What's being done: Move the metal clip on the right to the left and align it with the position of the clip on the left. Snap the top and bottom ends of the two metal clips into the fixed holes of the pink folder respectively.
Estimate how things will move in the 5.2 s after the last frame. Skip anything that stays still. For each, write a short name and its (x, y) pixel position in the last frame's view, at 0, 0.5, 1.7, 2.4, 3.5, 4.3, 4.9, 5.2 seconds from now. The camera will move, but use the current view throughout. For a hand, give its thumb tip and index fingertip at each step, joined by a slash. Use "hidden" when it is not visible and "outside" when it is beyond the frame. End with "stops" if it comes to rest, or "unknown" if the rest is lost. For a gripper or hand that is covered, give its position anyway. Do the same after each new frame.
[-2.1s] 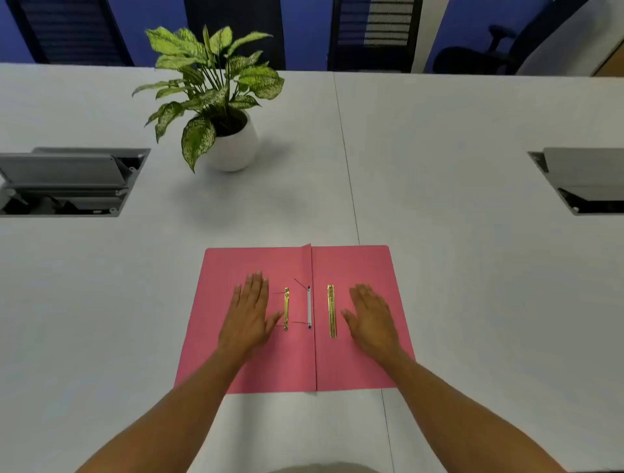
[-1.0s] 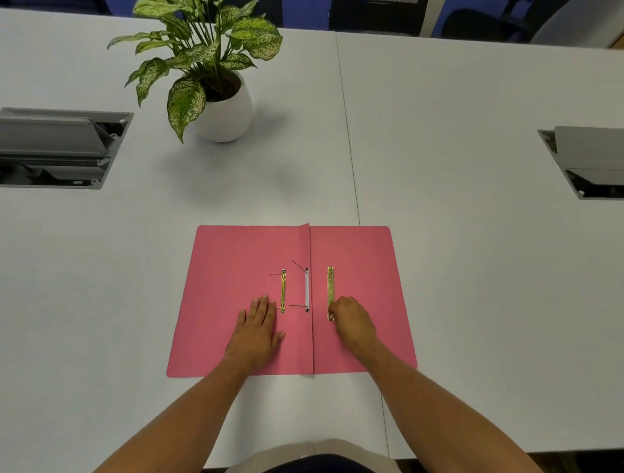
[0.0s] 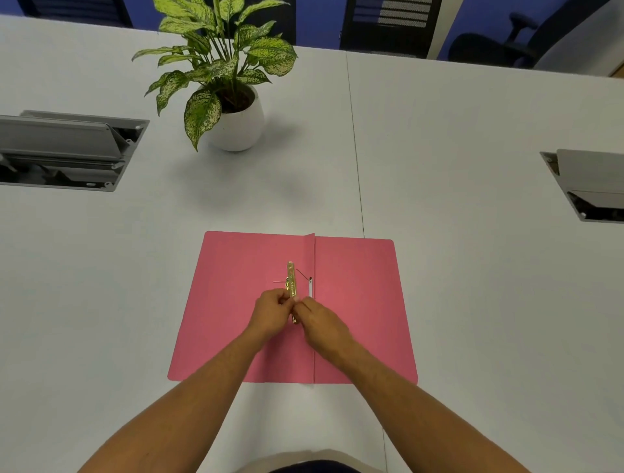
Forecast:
long gold metal clip bar: (293, 291) (285, 298) (296, 293) (298, 293) (306, 298) (311, 300) stops
left hand: (296, 297)/(295, 307) (286, 305)/(290, 306) (299, 300)/(303, 303) (299, 300)/(304, 302) (306, 303)/(306, 302) (313, 308)/(307, 306) (312, 302)/(315, 290) (313, 301)/(310, 296)
right hand: (304, 317)/(293, 308) (300, 319)/(293, 311) (303, 316)/(298, 316) (308, 280)/(298, 274) (313, 288)/(309, 280) (321, 299)/(315, 289) (314, 278)/(312, 277) (315, 276)/(309, 276)

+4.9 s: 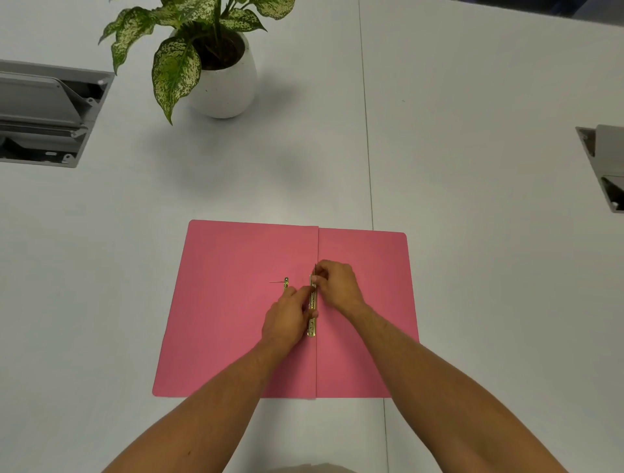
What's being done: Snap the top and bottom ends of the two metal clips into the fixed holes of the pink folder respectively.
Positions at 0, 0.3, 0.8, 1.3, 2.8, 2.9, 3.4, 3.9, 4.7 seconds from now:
left hand: (313, 307)/(316, 293) (314, 306)/(310, 299) (316, 305)/(310, 296) (317, 306)/(309, 297) (305, 339)/(300, 316) (305, 341)/(301, 327) (309, 343)/(311, 344) (312, 343)/(313, 343) (302, 343)/(308, 340)
right hand: (315, 278)/(314, 278) (316, 276)/(310, 277) (316, 277)/(315, 275) (316, 277)/(315, 274) (308, 325)/(315, 293) stops

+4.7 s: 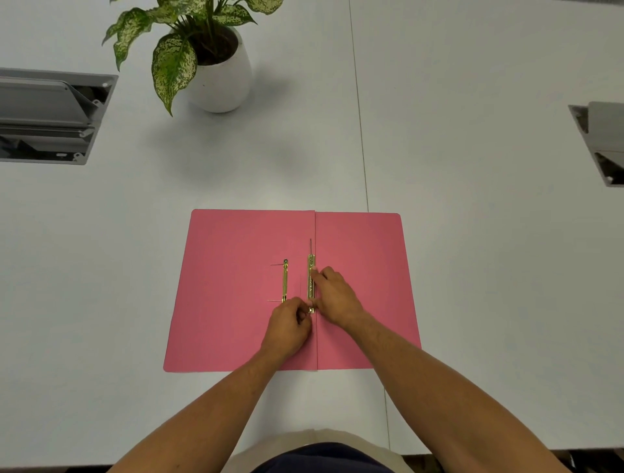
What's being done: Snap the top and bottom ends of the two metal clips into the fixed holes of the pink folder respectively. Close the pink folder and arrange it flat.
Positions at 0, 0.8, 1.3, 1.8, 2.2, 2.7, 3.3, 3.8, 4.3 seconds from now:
pink paper folder: (296, 289) (318, 283) (338, 277) (336, 269) (326, 260) (349, 255) (340, 267) (334, 251) (311, 211)
long gold metal clip bar: (311, 284) (331, 276) (350, 272) (345, 262) (297, 255) hidden hidden hidden hidden
left hand: (302, 318)/(308, 315) (287, 303)/(294, 294) (258, 292)/(230, 279) (240, 239)/(234, 256) (265, 209)/(281, 247) (309, 281)/(293, 269) (304, 276)/(291, 262) (290, 269)/(286, 255) (270, 222)/(265, 208)
right hand: (309, 302)/(313, 269) (334, 301)/(333, 289) (357, 293)/(353, 281) (354, 279)/(345, 275) (292, 265)/(287, 274) (428, 230)/(385, 236) (378, 297)/(381, 276) (371, 272)/(388, 257) (354, 232)/(368, 205)

